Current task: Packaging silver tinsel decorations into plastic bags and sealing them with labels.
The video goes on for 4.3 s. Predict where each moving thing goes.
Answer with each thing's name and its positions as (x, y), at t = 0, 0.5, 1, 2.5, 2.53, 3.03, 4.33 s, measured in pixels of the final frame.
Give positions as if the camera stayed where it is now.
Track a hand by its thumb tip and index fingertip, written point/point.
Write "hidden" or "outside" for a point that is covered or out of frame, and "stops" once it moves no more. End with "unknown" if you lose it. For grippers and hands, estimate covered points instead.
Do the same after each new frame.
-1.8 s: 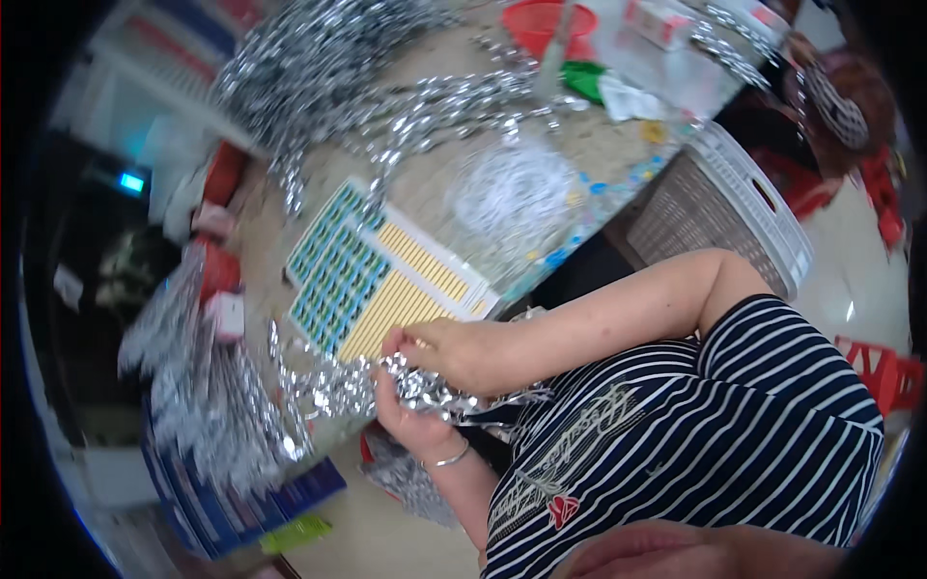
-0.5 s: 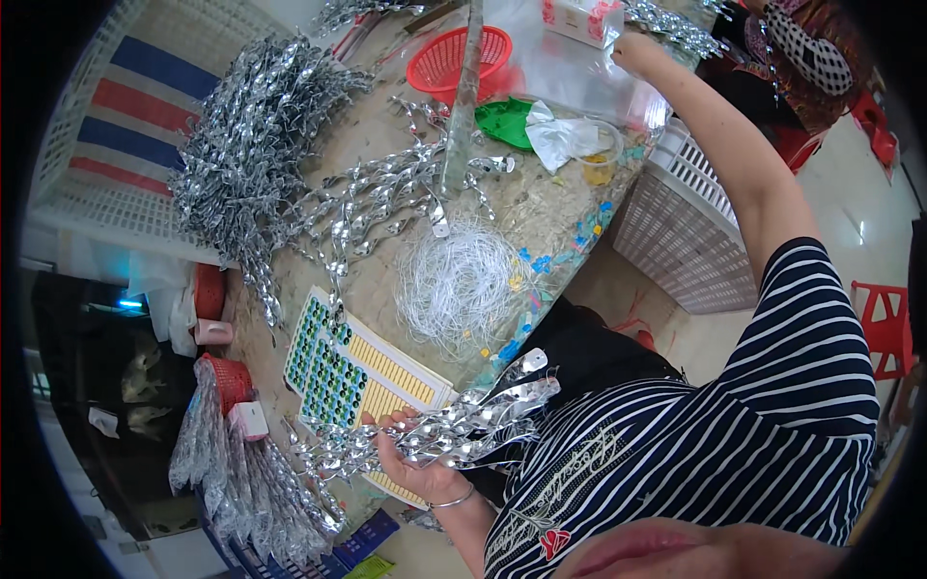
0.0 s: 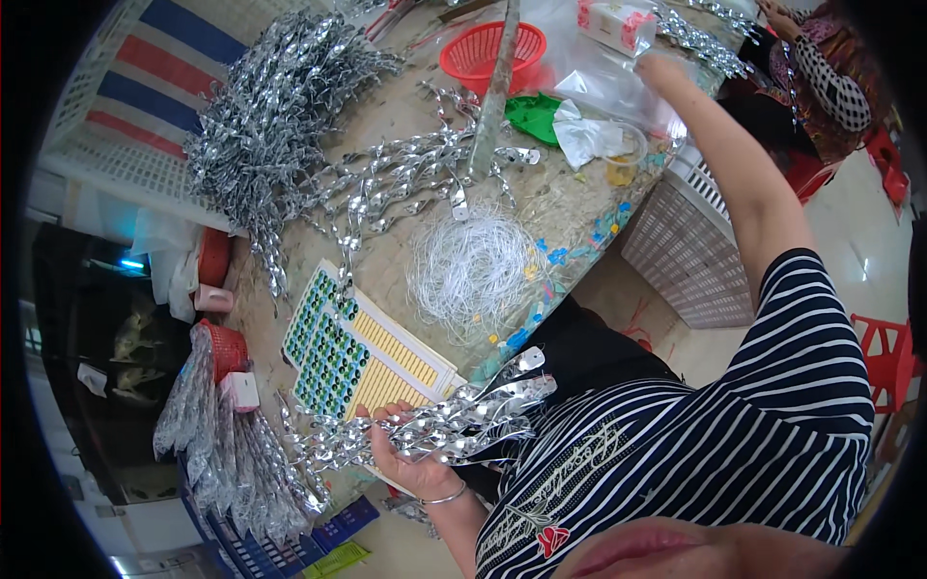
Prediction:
bunch of twisted silver strips: (427, 428) (424, 426) (409, 460) (416, 491) (416, 491) (417, 502) (419, 512)
clear plastic bag with red strip: (608, 84) (611, 29) hidden (366, 377) (363, 383) (351, 357) (327, 419)
left hand: (372, 430)/(364, 406) (368, 431)/(361, 405) (362, 466)/(351, 444) (380, 499)/(368, 484) (380, 499)/(368, 484) (387, 511)/(376, 498) (392, 521)/(381, 507)
right hand: (631, 70)/(640, 70) outside unknown

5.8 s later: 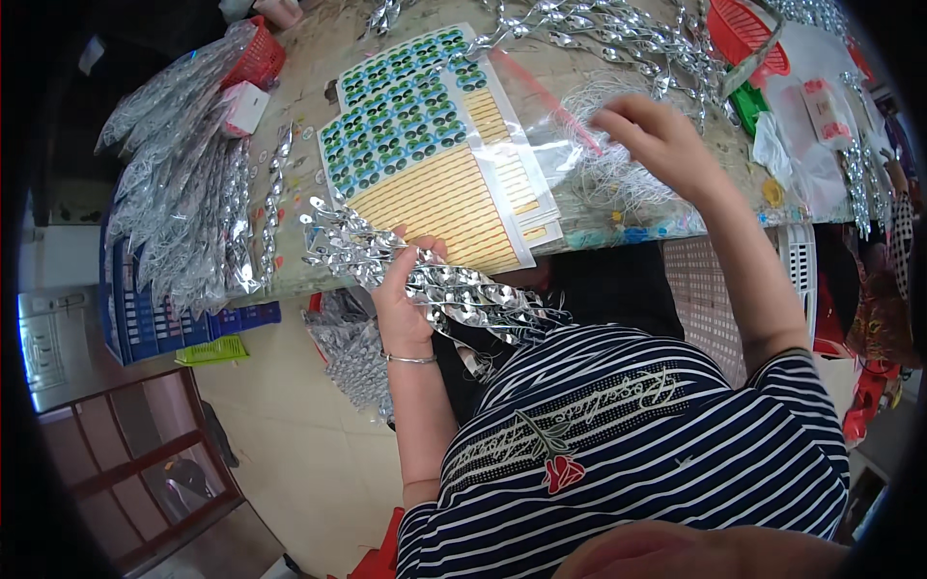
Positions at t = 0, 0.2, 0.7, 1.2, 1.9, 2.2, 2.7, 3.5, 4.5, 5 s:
bunch of twisted silver strips: (435, 282) (434, 278) (417, 272) (379, 316) (384, 332) (378, 309) (384, 301) (413, 259) (500, 216) (540, 184)
clear plastic bag with red strip: (524, 138) (534, 139) (489, 148) (479, 114) (453, 221) (448, 231) (466, 183) (474, 143) stops
green and yellow sticker sheet: (417, 185) (417, 185) (417, 185) (417, 185) (428, 183) (427, 169) (438, 128) stops
left hand: (410, 251)/(404, 229) (414, 249)/(406, 229) (409, 249)/(402, 227) (358, 297)/(350, 272) (353, 308)/(354, 292) (361, 283)/(361, 265) (374, 275)/(364, 247) (426, 237)/(408, 209) (514, 182)/(473, 146) (585, 168)/(551, 139)
right hand: (598, 126)/(592, 124) (467, 99)/(460, 81) (417, 114)/(423, 91) (435, 17)/(453, 21) (437, 115)/(450, 112) (431, 131)/(436, 114) (442, 79)/(460, 76) (442, 327)/(416, 203) (526, 301)/(504, 197) (559, 266)/(539, 179)

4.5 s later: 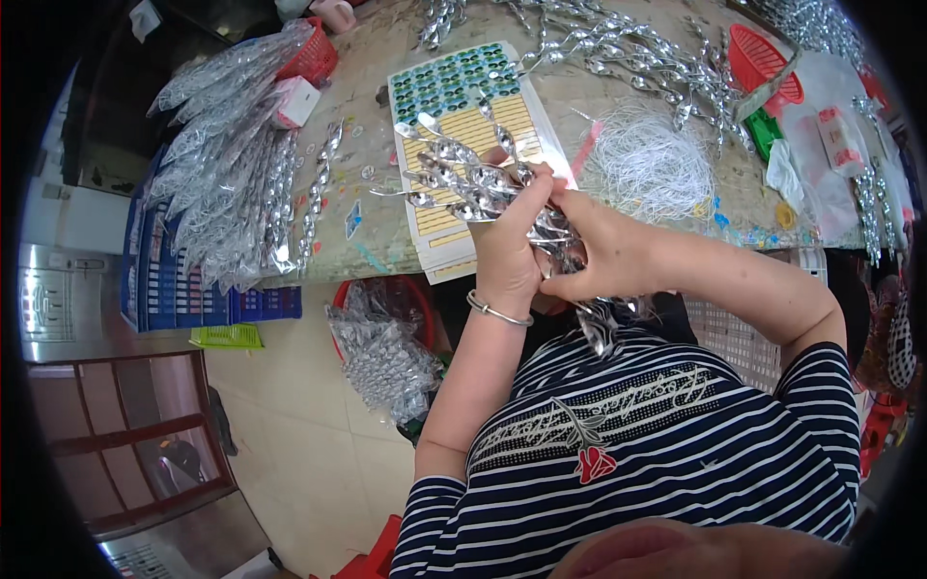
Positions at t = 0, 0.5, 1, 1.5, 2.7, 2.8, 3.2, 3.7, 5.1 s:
bunch of twisted silver strips: (529, 214) (565, 188) (598, 178) (696, 166) (624, 232) (624, 236) (618, 253) (629, 227) (545, 205)
clear plastic bag with red strip: (514, 145) (514, 145) (514, 145) (511, 164) (510, 171) (506, 175) (517, 178) (524, 203) (483, 117)
left hand: (543, 182)/(508, 151) (604, 172)/(576, 149) (653, 207)/(596, 139) (553, 198)/(540, 176) (506, 199)/(501, 200) (498, 197)/(491, 199) (508, 190)/(501, 189) (515, 204)/(510, 200) (540, 199)/(540, 193)
right hand: (548, 292)/(533, 200) (579, 264)/(564, 187) (594, 237)/(575, 187) (694, 233)/(693, 204) (649, 275)/(637, 245) (651, 281)/(642, 252) (644, 281)/(632, 243) (647, 267)/(636, 241) (506, 205)/(498, 186)

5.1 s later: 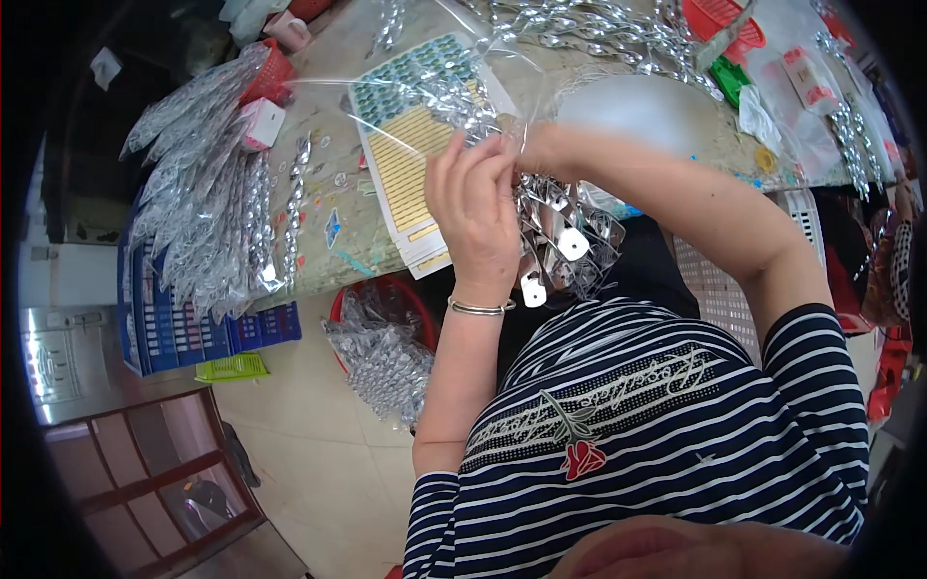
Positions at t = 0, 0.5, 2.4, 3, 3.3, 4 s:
bunch of twisted silver strips: (519, 181) (489, 177) (461, 160) (425, 120) (367, 17) (440, 131)
clear plastic bag with red strip: (442, 101) (431, 125) (456, 154) (425, 116) (366, 32) (450, 148)
left hand: (509, 172)/(509, 166) (479, 206)/(415, 183) (444, 211)/(429, 195) (361, 162)/(352, 147) (279, 98)/(287, 89) (445, 232)/(430, 212)
right hand: (480, 186)/(470, 170) (441, 184)/(449, 183) (526, 129)/(528, 129) (479, 50)/(488, 62) outside (554, 156)/(560, 149)

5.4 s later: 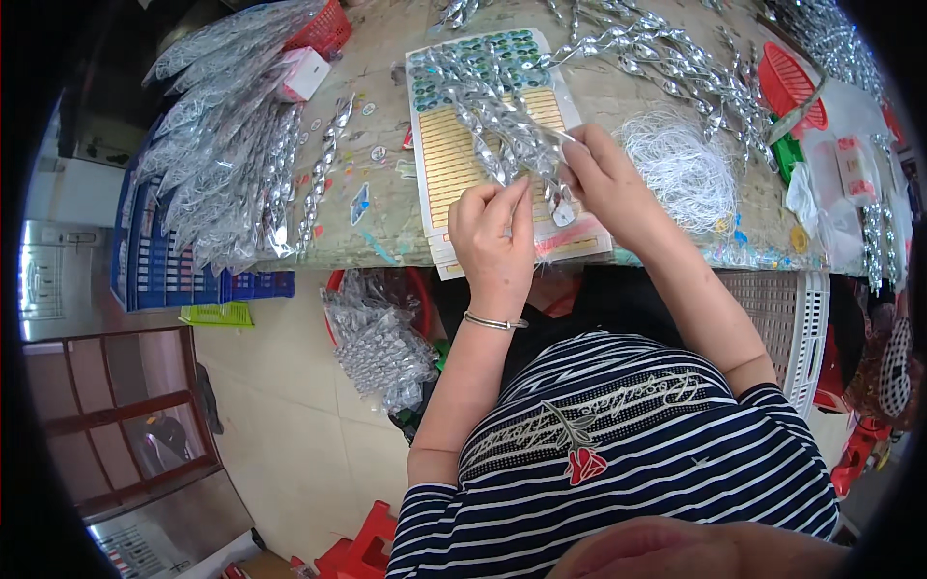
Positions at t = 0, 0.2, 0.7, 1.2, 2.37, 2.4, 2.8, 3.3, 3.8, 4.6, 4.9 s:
bunch of twisted silver strips: (500, 127) (490, 123) (488, 133) (486, 133) (480, 136) (482, 134) (485, 142) (477, 138) (491, 142) (486, 141) (483, 140)
left hand: (525, 198)/(522, 184) (519, 199)/(516, 187) (502, 203)/(499, 191) (514, 215)/(510, 198) (515, 222)/(515, 203) (513, 222)/(513, 204) stops
right hand: (567, 151)/(566, 149) (545, 182)/(540, 177) (552, 204)/(547, 184) (520, 241)/(503, 218) (509, 228)/(508, 218) (508, 230)/(507, 218) (579, 171)/(571, 145) (578, 176)/(583, 167) (604, 188)/(597, 145) (564, 232)/(546, 224) (534, 246)/(516, 233)

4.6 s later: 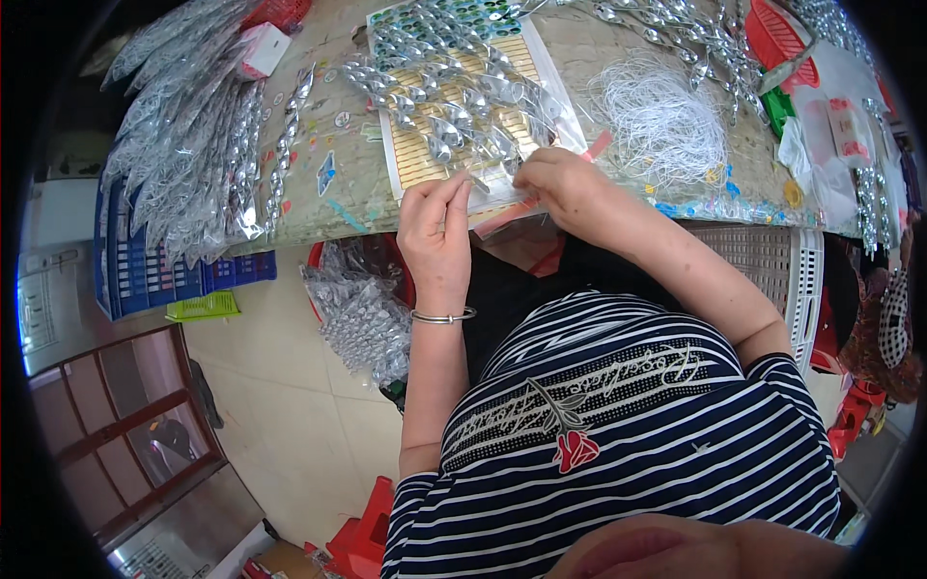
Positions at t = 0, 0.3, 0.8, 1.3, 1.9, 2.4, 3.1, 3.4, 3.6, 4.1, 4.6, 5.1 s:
bunch of twisted silver strips: (453, 94) (450, 93) (434, 92) (432, 87) (436, 96) (430, 101) (428, 104) (428, 98) (431, 97) (436, 96) (426, 100) (436, 99)
clear plastic bag with red strip: (463, 110) (460, 110) (443, 106) (440, 101) (445, 110) (441, 112) (443, 117) (442, 112) (444, 111) (447, 110) (439, 114) (448, 113)
right hand: (543, 186)/(523, 178) (512, 202)/(491, 189) (530, 126)/(504, 83) (503, 108)/(510, 95) (485, 184)/(477, 183) (485, 185)/(478, 168) (519, 150)/(497, 122) (521, 170)/(516, 163) (521, 192)/(516, 182) (531, 182)/(519, 163) (538, 160)/(519, 133) (569, 165)/(547, 125)

